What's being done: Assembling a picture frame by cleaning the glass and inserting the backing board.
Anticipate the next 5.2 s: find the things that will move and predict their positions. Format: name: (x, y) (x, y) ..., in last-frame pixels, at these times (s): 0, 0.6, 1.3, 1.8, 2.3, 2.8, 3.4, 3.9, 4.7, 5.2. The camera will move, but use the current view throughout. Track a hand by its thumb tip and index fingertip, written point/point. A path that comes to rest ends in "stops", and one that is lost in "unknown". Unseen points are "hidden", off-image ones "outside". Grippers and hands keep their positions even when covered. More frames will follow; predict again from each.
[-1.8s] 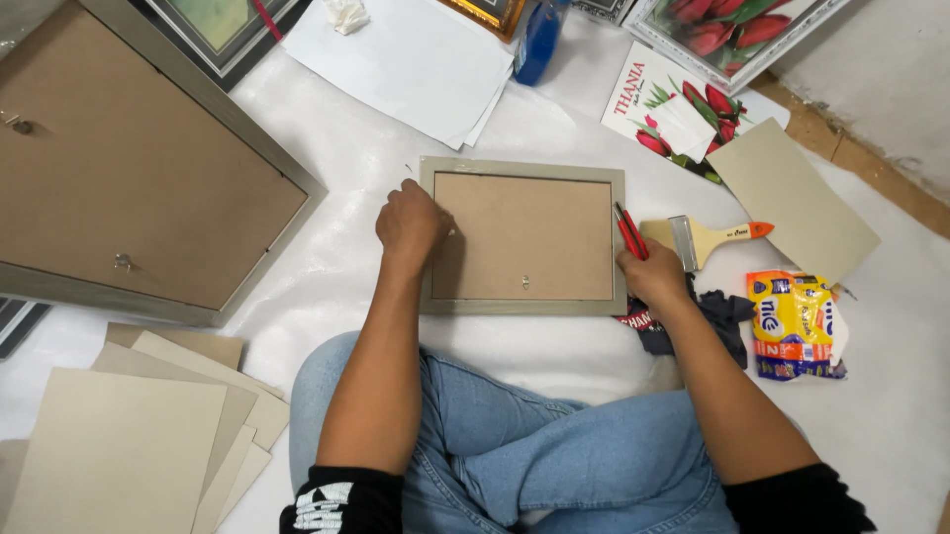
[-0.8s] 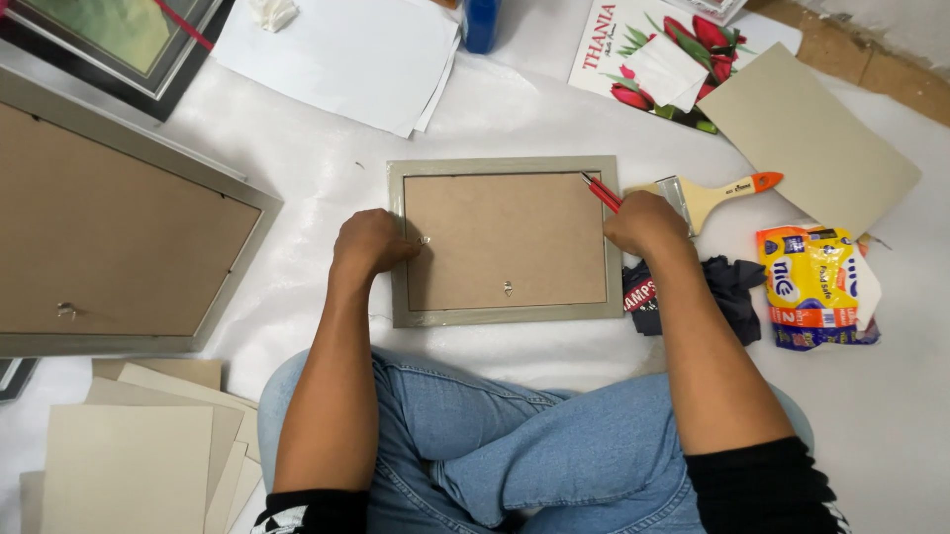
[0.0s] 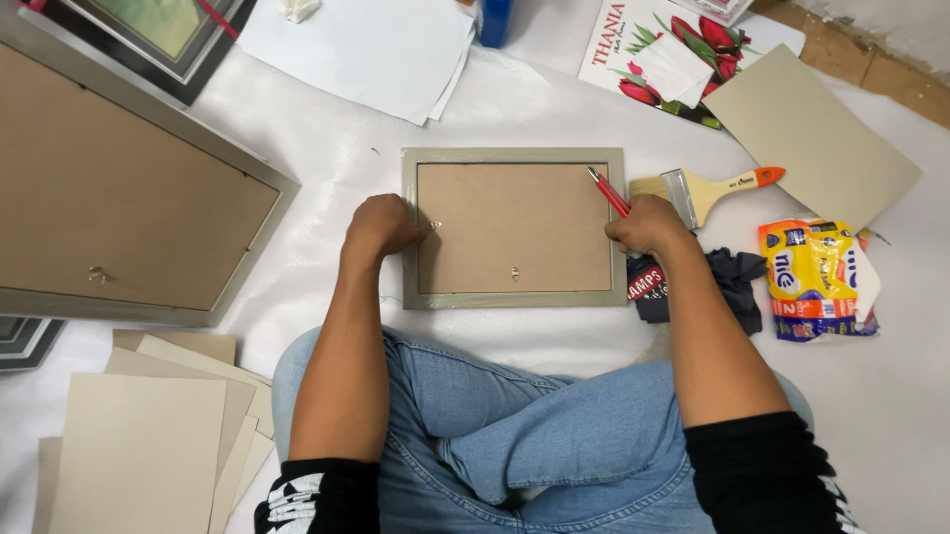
brown backing board: (514, 228) (510, 227) (511, 228) (506, 222) (455, 145) (196, 259) (211, 250) stops
red utility knife: (610, 194) (607, 190) (610, 189) (623, 178) (635, 134) (640, 128) (670, 173) (612, 190) (614, 201) (529, 253)
left hand: (418, 241)/(400, 227) (422, 233)/(406, 223) (417, 225)/(418, 232) (423, 188)/(431, 203) (321, 149)/(335, 150) (88, 365)/(115, 358) (232, 283)/(147, 268) (408, 227)/(364, 220) (430, 258)/(389, 237) (465, 291)/(457, 270)
right hand: (611, 238)/(624, 233) (603, 228)/(625, 228) (617, 224)/(626, 226) (625, 217)/(637, 209) (611, 121)/(598, 136) (617, 136)/(605, 147) (646, 208)/(640, 223) (613, 224)/(618, 209) (615, 236)/(622, 227) (544, 280)/(546, 267)

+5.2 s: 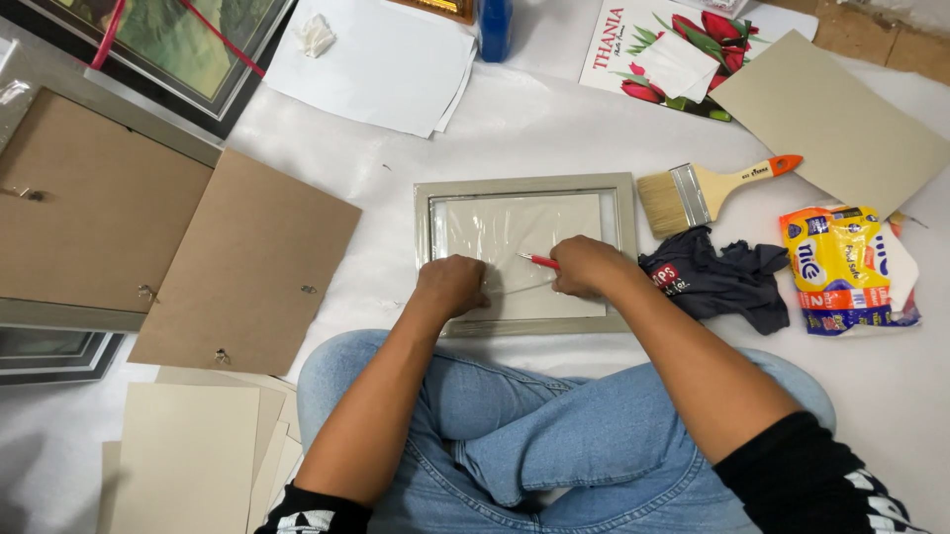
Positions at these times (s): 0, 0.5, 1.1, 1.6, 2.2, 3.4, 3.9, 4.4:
clear plastic sheet: (522, 249) (550, 148) (540, 138) (508, 143) stops
beige cardboard sheet: (524, 255) (524, 255) (524, 255) (524, 255) (522, 261) (446, 242) (197, 500) (174, 531)
red utility knife: (545, 263) (631, 134) (643, 116) (626, 199) (615, 231) (579, 267) (605, 297) (759, 309)
left hand: (483, 303)/(475, 283) (492, 160)/(483, 164) (490, 108)/(481, 105) (476, 242)/(454, 239) (454, 234)/(433, 234) (376, 274)/(370, 233) outside (245, 429)/(169, 418)
right hand: (561, 289)/(563, 276) (604, 164)/(620, 110) (603, 176)/(607, 167) (595, 211)/(594, 224) (598, 212)/(614, 217) (590, 187)/(591, 191) (599, 217)/(606, 219) (713, 237)/(735, 241)

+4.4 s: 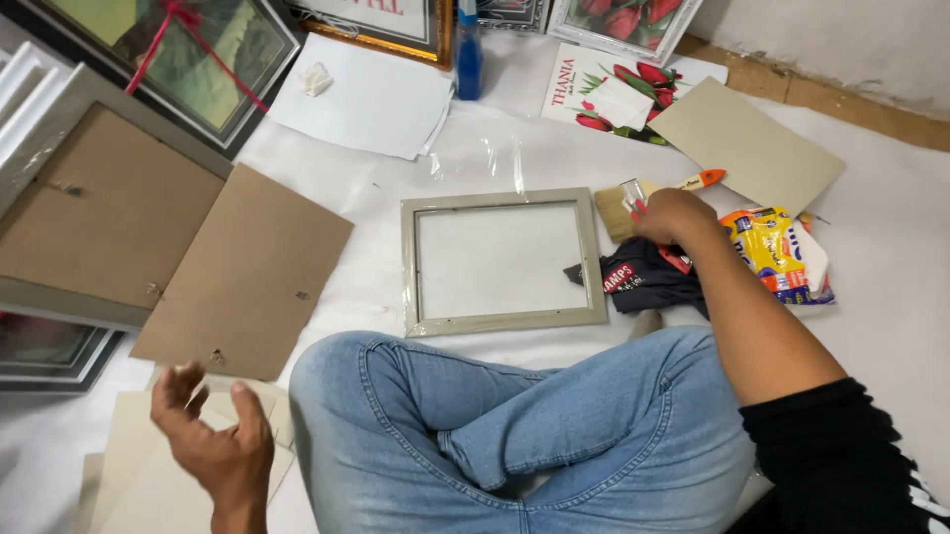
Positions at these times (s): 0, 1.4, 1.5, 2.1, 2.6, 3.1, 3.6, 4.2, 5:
red utility knife: (672, 257) (479, 248) stops
paintbrush with orange-tipped handle: (653, 199) (469, 224) (441, 225) (442, 289) (574, 237) (582, 237) (493, 243) (447, 212) (453, 222)
left hand: (238, 387)/(171, 368) (396, 223)/(384, 225) (394, 223)/(382, 225) (399, 220)/(387, 223) (403, 219)/(390, 221) (413, 214)/(395, 216) (411, 211)/(396, 213) (413, 219)/(398, 221) (415, 218)/(400, 219)
right hand: (646, 231)/(664, 236) (471, 239)/(465, 215) (450, 232)/(433, 218) (432, 312)/(422, 293) (566, 262)/(584, 244) (579, 250)/(599, 245) (479, 256)/(491, 243) (430, 227)/(435, 202) (439, 241)/(437, 211)

